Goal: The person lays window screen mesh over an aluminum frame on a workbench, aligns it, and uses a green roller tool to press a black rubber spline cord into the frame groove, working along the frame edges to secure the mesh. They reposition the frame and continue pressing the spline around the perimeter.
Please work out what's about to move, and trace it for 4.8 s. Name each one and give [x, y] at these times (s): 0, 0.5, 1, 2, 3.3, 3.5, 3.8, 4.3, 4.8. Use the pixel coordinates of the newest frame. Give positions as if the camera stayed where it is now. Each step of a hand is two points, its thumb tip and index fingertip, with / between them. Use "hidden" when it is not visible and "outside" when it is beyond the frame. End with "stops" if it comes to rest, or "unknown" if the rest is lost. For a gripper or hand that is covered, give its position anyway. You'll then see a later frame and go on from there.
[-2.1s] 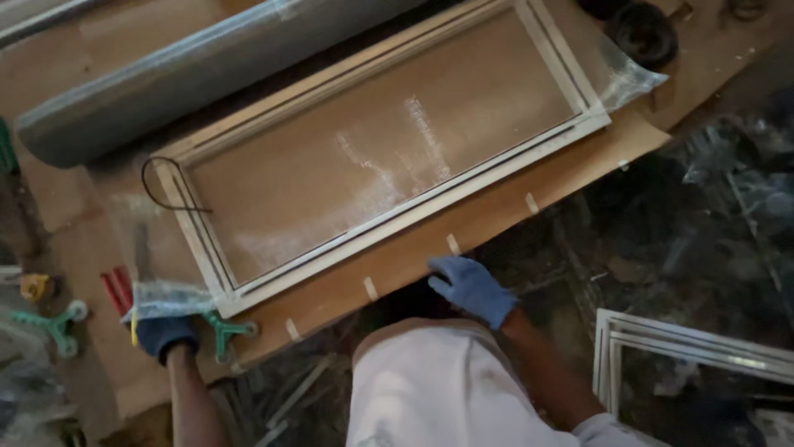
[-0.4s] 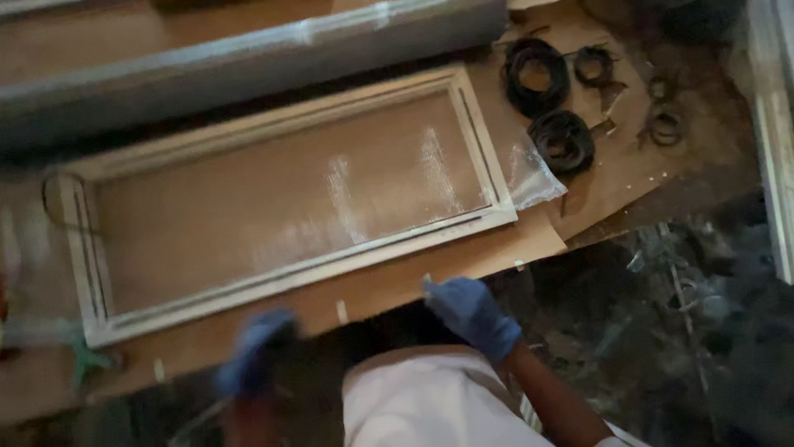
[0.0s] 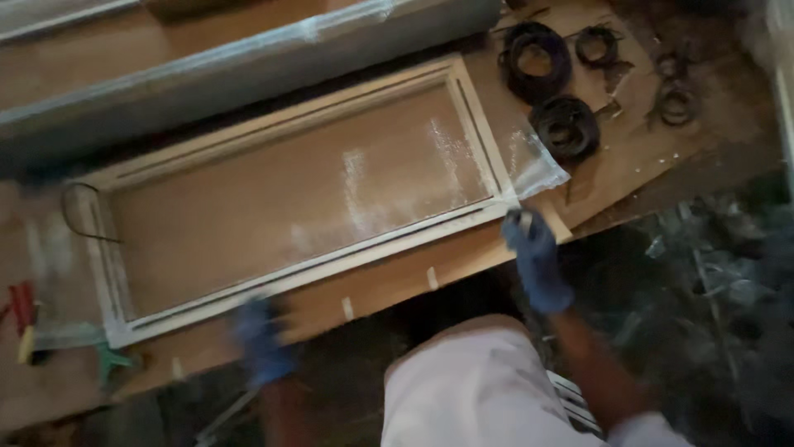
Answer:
small pale cutting blade: [524, 220] [532, 16] [496, 4] hidden hidden hidden hidden [357, 346] [290, 285]
left hand: [268, 304]/[271, 301] [429, 230]/[437, 238] [429, 235]/[441, 241] [453, 217]/[463, 226] [457, 212]/[464, 221] [451, 234]/[457, 234] [444, 252]/[449, 253] [372, 341]/[376, 338] [265, 325]/[263, 322]
right hand: [511, 217]/[507, 211] [499, 24]/[499, 1] [467, 4]/outside [470, 8]/outside [497, 13]/[502, 7] [480, 73]/[470, 71] [419, 233]/[398, 227] [369, 342]/[356, 335] [304, 294]/[287, 284]

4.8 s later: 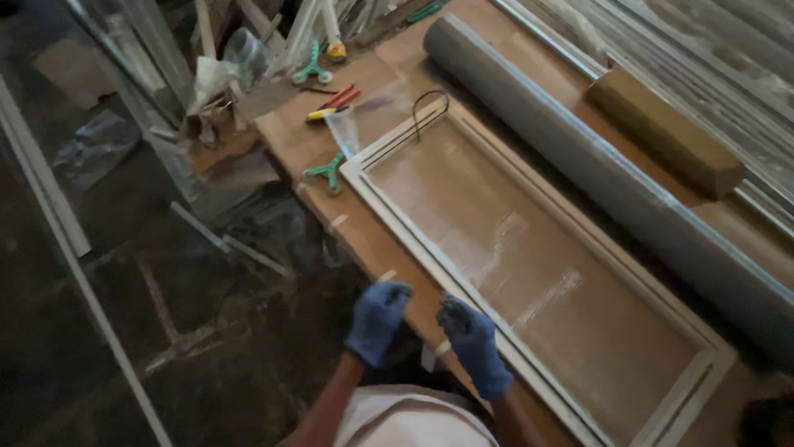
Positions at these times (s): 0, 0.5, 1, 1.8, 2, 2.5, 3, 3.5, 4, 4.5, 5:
green spline roller: [329, 170] [329, 170] [329, 170] [333, 193] [340, 202] [421, 200] [384, 207] [395, 203] [472, 130] [396, 204] [323, 203]
small pale cutting blade: [449, 302] [438, 254] [432, 260] [389, 249] [402, 258] stops
left hand: [406, 295]/[406, 291] [423, 183]/[405, 157] [433, 220]/[429, 188] [338, 204]/[322, 194] [339, 209]/[341, 206] [415, 153]/[431, 141] [366, 149]/[375, 141] [343, 216]/[363, 215] [344, 216]/[351, 217] [336, 201]/[356, 197] [324, 174]/[331, 172]
right hand: [445, 316]/[445, 297] [444, 266]/[444, 260] [430, 263]/[430, 259] [375, 243]/[386, 232] [333, 227]/[344, 214] [399, 190]/[408, 194] [371, 195]/[374, 209] [385, 189]/[384, 204] [457, 122]/[455, 138] [380, 190]/[378, 207] [305, 204]/[321, 202]

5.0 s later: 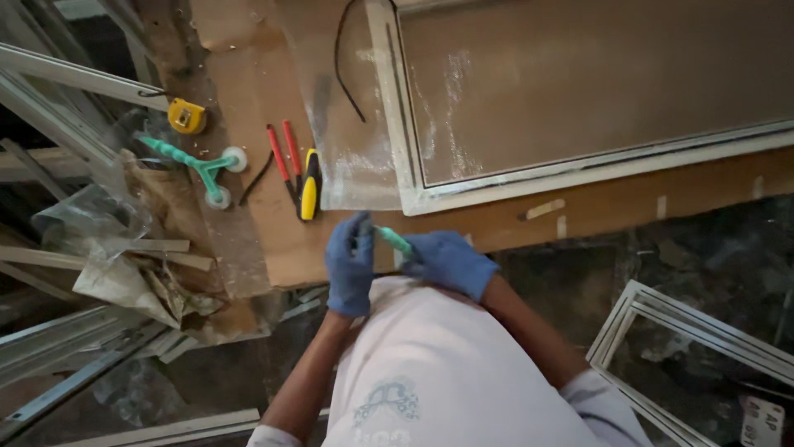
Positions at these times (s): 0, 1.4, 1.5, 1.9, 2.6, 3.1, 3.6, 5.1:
green spline roller: [397, 242] [337, 233] [337, 234] [343, 233] [359, 243] stops
small pale cutting blade: [545, 209] [543, 213] [554, 212] [624, 150] outside outside outside outside
left hand: [369, 229]/[366, 216] [363, 225]/[356, 241] [367, 223]/[353, 239] [397, 212]/[385, 220] outside outside outside outside
right hand: [404, 270]/[403, 248] [540, 214]/[541, 211] [555, 209]/[548, 207] [624, 153]/[606, 162] outside outside outside outside

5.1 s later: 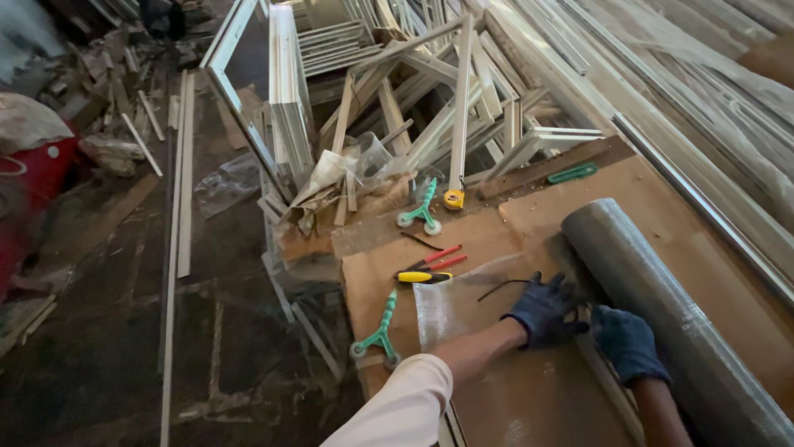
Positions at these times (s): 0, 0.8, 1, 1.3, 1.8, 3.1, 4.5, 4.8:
small pale cutting blade: [586, 310] [586, 313] [584, 313] [600, 341] [631, 393] hidden outside outside
left hand: [593, 330]/[592, 293] [593, 328]/[587, 292] [593, 329]/[587, 292] [589, 330]/[584, 298] [588, 332]/[583, 299] [672, 397]/[662, 350] [653, 381]/[644, 343] [658, 384]/[643, 347]
right hand: [592, 308]/[595, 315] [592, 309]/[594, 316] [595, 319]/[596, 324] [612, 348]/[615, 358] [637, 397]/[638, 410] [689, 433]/[685, 444] outside outside

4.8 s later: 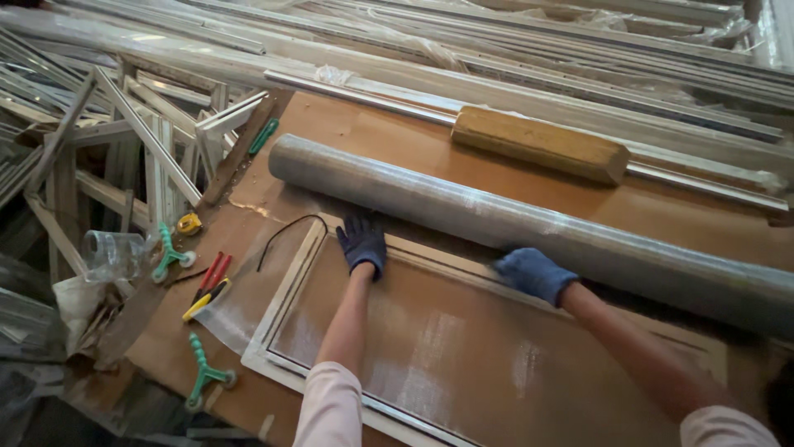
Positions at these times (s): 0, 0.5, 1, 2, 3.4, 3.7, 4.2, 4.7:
small pale cutting blade: [494, 264] [496, 264] [500, 266] [508, 270] [659, 318] [660, 317] [686, 327] [730, 342]
left hand: [381, 219]/[364, 205] [480, 243]/[440, 226] [483, 241]/[440, 224] [474, 237]/[439, 223] [554, 256]/[513, 242] [625, 286]/[568, 259] [619, 289]/[567, 259] [618, 285]/[571, 260]
right hand: [490, 269]/[498, 272] [494, 269]/[499, 271] [493, 272]/[503, 275] [508, 273]/[513, 276] [662, 321]/[661, 320] [665, 320]/[659, 317] [701, 333]/[680, 325] [743, 354]/[734, 353]

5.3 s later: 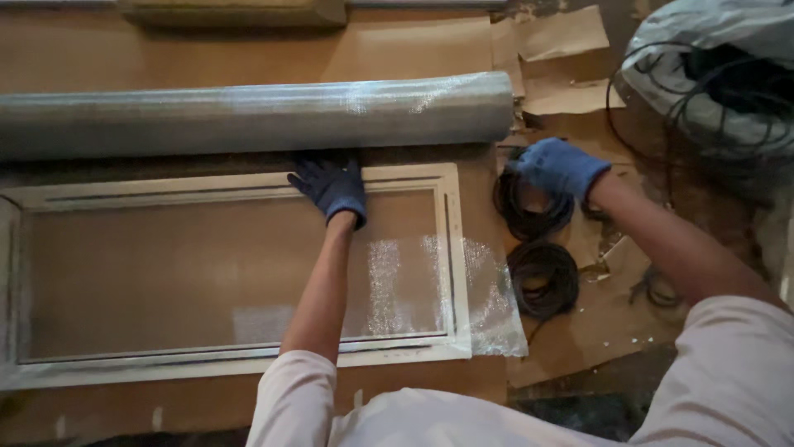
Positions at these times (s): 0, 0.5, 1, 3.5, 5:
small pale cutting blade: [511, 154] [509, 156] [507, 159] [215, 400] [98, 364]
large coil of black spline cord: [533, 201] [588, 189] [609, 186] hidden hidden
left hand: [355, 147]/[308, 137] [352, 147]/[298, 136] [358, 147]/[303, 135] [219, 416]/[214, 387] [79, 373]/[88, 364]
right hand: [524, 172]/[519, 171] [625, 160]/[610, 152] [516, 168]/[509, 160] [200, 413]/[204, 396] [103, 358]/[97, 347]

